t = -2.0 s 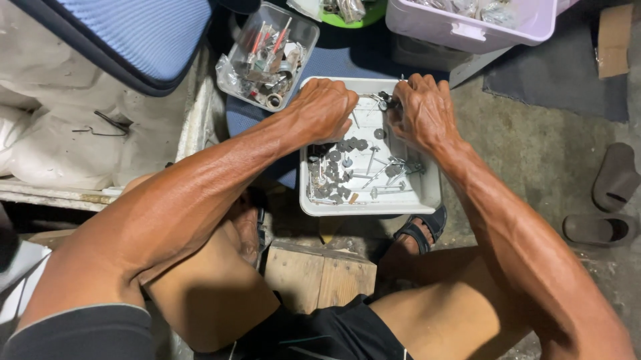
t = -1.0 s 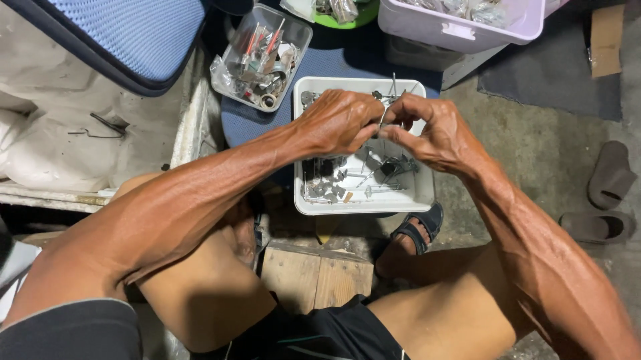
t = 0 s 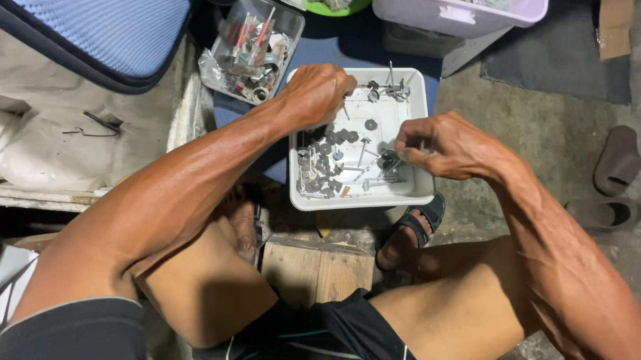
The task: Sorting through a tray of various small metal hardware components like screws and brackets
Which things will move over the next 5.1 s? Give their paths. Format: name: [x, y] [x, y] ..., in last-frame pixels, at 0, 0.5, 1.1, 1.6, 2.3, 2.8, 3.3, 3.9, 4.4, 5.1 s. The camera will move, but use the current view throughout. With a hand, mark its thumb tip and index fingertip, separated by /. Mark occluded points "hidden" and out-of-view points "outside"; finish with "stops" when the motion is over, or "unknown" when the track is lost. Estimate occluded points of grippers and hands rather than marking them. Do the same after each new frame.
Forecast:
silver roofing nail: [346, 109] [365, 96] [399, 95] [408, 95] [376, 91] [359, 88] [388, 89] [394, 104] [397, 154] hidden
left hand: [326, 84]/[337, 103] [364, 95]/[367, 96] [399, 89]/[396, 90] [408, 94]/[401, 90] [336, 90]/[328, 98] [350, 91]/[344, 93] [377, 96]/[369, 104] [391, 110]/[392, 94] [333, 139]/[327, 125] [343, 110]/[332, 100]
right hand: [407, 152]/[406, 160] [406, 135]/[406, 133] [419, 89]/[420, 82] [402, 93]/[415, 89] [399, 114]/[400, 115] [381, 97]/[376, 91] [406, 90]/[404, 84] [403, 107]/[401, 107] [404, 153]/[412, 161] [379, 93]/[376, 88]

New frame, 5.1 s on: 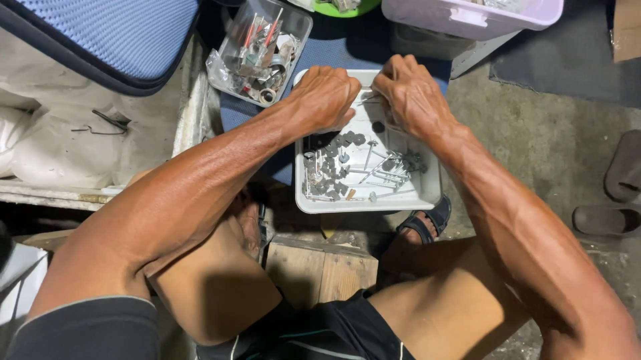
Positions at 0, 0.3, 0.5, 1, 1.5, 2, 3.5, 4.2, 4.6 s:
silver roofing nail: [367, 98] [380, 101] [388, 90] [395, 119] [390, 127] hidden hidden hidden hidden
silver roofing nail: hidden hidden hidden hidden hidden [410, 97] [396, 119] [399, 126] hidden
left hand: [351, 113]/[340, 102] [369, 103]/[367, 107] [369, 97]/[370, 108] [385, 117]/[384, 121] [386, 133]/[383, 123] [350, 130]/[341, 115] [379, 119]/[371, 124] [383, 127]/[381, 124] [359, 121]/[339, 118]
right hand: [387, 96]/[385, 91] [393, 101]/[386, 104] [405, 94]/[404, 84] [400, 125]/[399, 114] [402, 132]/[404, 120] [427, 102]/[419, 95] [409, 121]/[403, 109] [413, 129]/[416, 129] [427, 112]/[425, 118]

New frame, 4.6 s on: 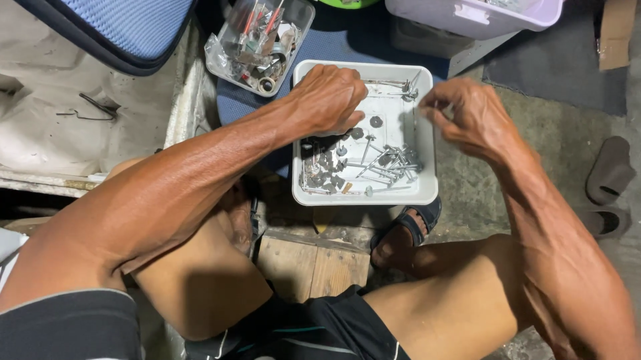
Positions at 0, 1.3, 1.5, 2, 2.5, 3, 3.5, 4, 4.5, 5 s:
silver roofing nail: [393, 96] [401, 108] [400, 112] [395, 106] hidden hidden hidden hidden hidden hidden
silver roofing nail: hidden hidden hidden hidden [391, 85] [391, 85] [388, 96] [401, 98] [415, 101] [401, 124]
left hand: [360, 115]/[340, 110] [386, 107]/[379, 110] [387, 110]/[381, 114] [398, 114]/[399, 100] [358, 118]/[341, 109] [356, 79]/[341, 73] [377, 96]/[370, 98] [396, 104]/[395, 107] [403, 114]/[408, 84] [386, 126]/[394, 114]
right hand: [427, 108]/[425, 114] [416, 116]/[415, 98] [414, 119]/[411, 103] [401, 111]/[400, 111] [409, 125]/[410, 130] [403, 94]/[403, 85] [399, 101]/[400, 97] [401, 110]/[404, 95] [422, 98]/[422, 100] [414, 129]/[410, 125]

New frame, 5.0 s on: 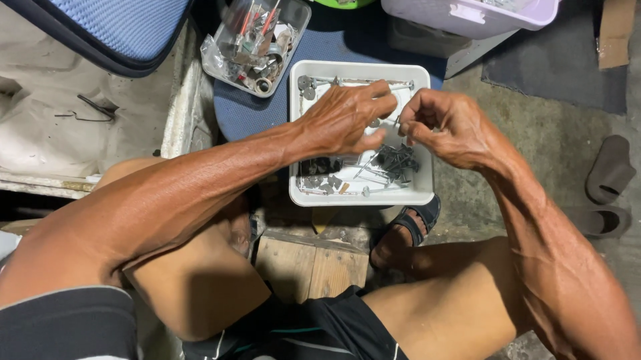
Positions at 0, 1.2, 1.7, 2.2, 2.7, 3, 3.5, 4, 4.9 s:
silver roofing nail: hidden [342, 87] [398, 103] [394, 103] [400, 122] hidden hidden hidden hidden
silver roofing nail: [401, 87] [401, 87] [401, 87] [401, 87] [401, 87] [401, 87] [401, 87] [392, 93] [420, 117]
left hand: [380, 127]/[388, 114] [322, 72]/[326, 84] [388, 107]/[382, 100] [381, 102]/[381, 104] [363, 125]/[366, 118] [325, 73]/[326, 94] [324, 71]/[327, 88] [347, 94]/[333, 81] [345, 146]/[340, 142]
right hand: [407, 130]/[403, 125] [393, 160]/[396, 149] [415, 105]/[414, 104] [396, 101]/[405, 106] [412, 128]/[413, 126] [418, 129]/[415, 133] [425, 99]/[416, 85] [411, 112]/[406, 101] [414, 128]/[416, 118]

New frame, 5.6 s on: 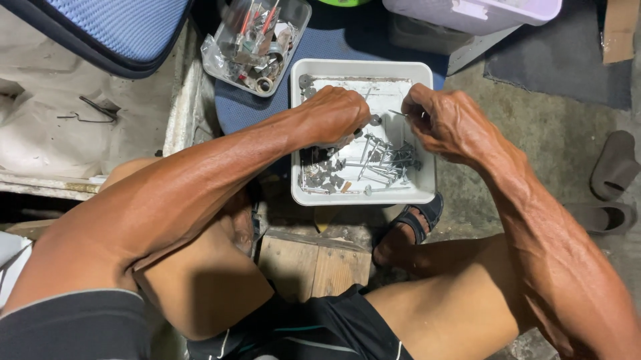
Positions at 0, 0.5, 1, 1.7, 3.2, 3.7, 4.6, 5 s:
silver roofing nail: [400, 114] [397, 120] [405, 112] [400, 102] [396, 88] [384, 99] hidden hidden
dark rubber washer: hidden [376, 121] [389, 98] [394, 95] [392, 87] [398, 100] hidden hidden
left hand: [348, 131]/[351, 131] [367, 119]/[363, 126] [385, 96]/[383, 92] [389, 93]/[390, 95] [395, 73]/[390, 83] [326, 83]/[333, 102] [364, 92]/[361, 93] [374, 100]/[369, 99]
right hand: [415, 125]/[410, 112] [413, 133]/[410, 125] [423, 119]/[414, 119] [415, 110]/[407, 111] [390, 101]/[389, 86] [389, 100]/[384, 88] [386, 114]/[383, 113] [388, 110]/[385, 108]

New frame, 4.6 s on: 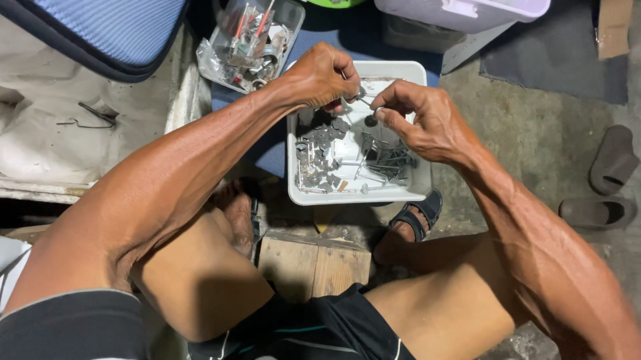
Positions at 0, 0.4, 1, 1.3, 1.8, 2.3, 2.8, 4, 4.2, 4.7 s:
silver roofing nail: hidden hidden hidden hidden hidden [371, 111] [367, 112] [366, 81] stops
silver roofing nail: hidden hidden hidden hidden hidden hidden hidden [369, 169] [375, 140] [380, 99]
dark rubber washer: hidden hidden hidden hidden [345, 108] [359, 105] [364, 112] [375, 79] stops
left hand: [358, 92]/[355, 92] [368, 99]/[364, 98] [340, 130]/[344, 125] [336, 123]/[333, 122] [331, 106]/[338, 110] [357, 110]/[355, 107] [371, 103]/[367, 105] [350, 121]/[347, 112] [351, 128]/[352, 123] [366, 105]/[364, 105]
right hand: [380, 112]/[377, 112] [382, 109]/[379, 106] [384, 131]/[375, 126] [376, 144]/[366, 143] [386, 149]/[381, 147] [389, 115]/[388, 111] [374, 114]/[379, 110] [378, 148]/[379, 144] [381, 141]/[383, 136] [401, 103]/[396, 106]

